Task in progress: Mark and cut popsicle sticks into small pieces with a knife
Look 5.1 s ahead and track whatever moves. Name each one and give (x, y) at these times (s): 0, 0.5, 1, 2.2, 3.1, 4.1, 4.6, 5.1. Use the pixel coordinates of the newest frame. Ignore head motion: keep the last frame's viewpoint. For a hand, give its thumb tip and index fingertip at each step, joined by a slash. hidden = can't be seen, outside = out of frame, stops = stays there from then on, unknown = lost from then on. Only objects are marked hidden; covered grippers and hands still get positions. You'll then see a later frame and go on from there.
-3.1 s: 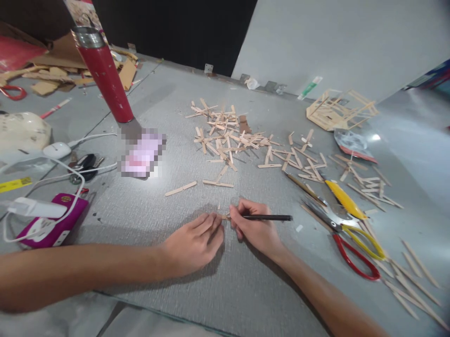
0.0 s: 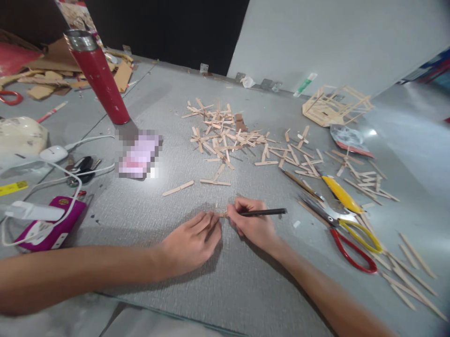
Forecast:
black pen: (257, 213) (266, 209) (250, 199) (246, 191) stops
yellow utility knife: (342, 194) (342, 194) (342, 194) (240, 214) (239, 222) (230, 219) stops
wooden popsicle stick: (221, 214) (221, 214) (219, 218) (211, 215) stops
left hand: (212, 241)/(218, 225) (213, 240)/(218, 224) (211, 235)/(215, 222) (204, 227)/(205, 204) (203, 228)/(208, 206) stops
right hand: (225, 206)/(241, 222) (228, 201)/(241, 217) (257, 191)/(246, 178) (236, 221)/(226, 206) (246, 229)/(220, 211) (233, 225)/(234, 227) stops

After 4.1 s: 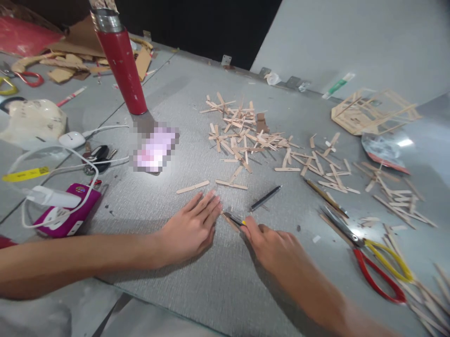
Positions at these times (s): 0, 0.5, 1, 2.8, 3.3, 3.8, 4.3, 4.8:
yellow utility knife: (244, 225) (244, 225) (244, 224) (233, 218) (241, 225) (244, 225) (237, 222) (237, 221)
left hand: (213, 227)/(221, 207) (212, 229)/(222, 208) (213, 228)/(222, 207) (214, 230)/(222, 208) (216, 238)/(220, 207) (215, 235)/(222, 207) stops
right hand: (248, 232)/(248, 233) (249, 233)/(247, 234) (249, 232)/(246, 233) (247, 227)/(243, 237) (274, 243)/(254, 241) (246, 228)/(246, 227) (238, 230)/(242, 232) (240, 229)/(242, 229)

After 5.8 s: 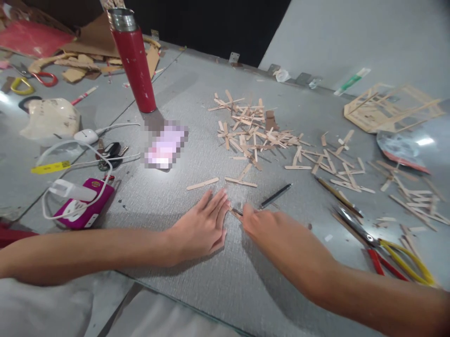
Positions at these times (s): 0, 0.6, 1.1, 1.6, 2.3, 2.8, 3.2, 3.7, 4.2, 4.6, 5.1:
yellow utility knife: (240, 213) (250, 217) (247, 215) (247, 216) (242, 212) (238, 212) (239, 212) (251, 212) (283, 216) (326, 269) (327, 271)
wooden popsicle stick: (233, 212) (234, 213) (233, 211) (233, 212) (232, 212) (232, 211) (232, 212) (234, 213) (245, 212) (271, 237) (271, 239)
left hand: (226, 231)/(229, 204) (224, 232)/(228, 207) (225, 231)/(229, 205) (225, 230)/(230, 205) (225, 231)/(229, 204) (226, 233)/(227, 204) (227, 235)/(227, 205) (225, 233)/(229, 205) (224, 211)/(233, 213) (251, 238)/(262, 240) (260, 237)/(261, 243)
right hand: (275, 225)/(255, 232) (266, 224)/(259, 225) (254, 224)/(253, 226) (251, 225)/(252, 224) (273, 225)/(257, 229) (272, 226)/(257, 233) (273, 226)/(259, 235) (269, 219)/(259, 219) (262, 203)/(259, 215) (292, 231)/(285, 253) (292, 232)/(284, 254)

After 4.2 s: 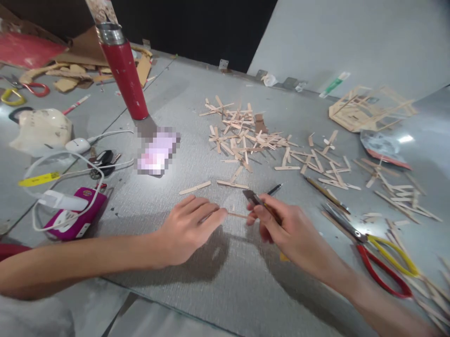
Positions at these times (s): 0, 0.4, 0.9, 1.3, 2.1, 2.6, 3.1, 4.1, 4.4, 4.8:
yellow utility knife: (270, 217) (304, 266) (305, 268) (298, 261) (236, 220) (232, 219) stops
wooden popsicle stick: (234, 214) (254, 238) (254, 240) (250, 235) (227, 217) (224, 217) stops
left hand: (213, 215)/(223, 216) (235, 240)/(244, 241) (242, 238)/(245, 244) (242, 235)/(241, 235) (219, 217)/(221, 205) (221, 234)/(219, 211) stops
right hand: (250, 204)/(249, 217) (272, 231)/(269, 253) (273, 233)/(269, 254) (267, 228)/(266, 250) (254, 230)/(230, 209) (256, 233)/(230, 212) (256, 232)/(231, 212) (255, 230)/(230, 212) stops

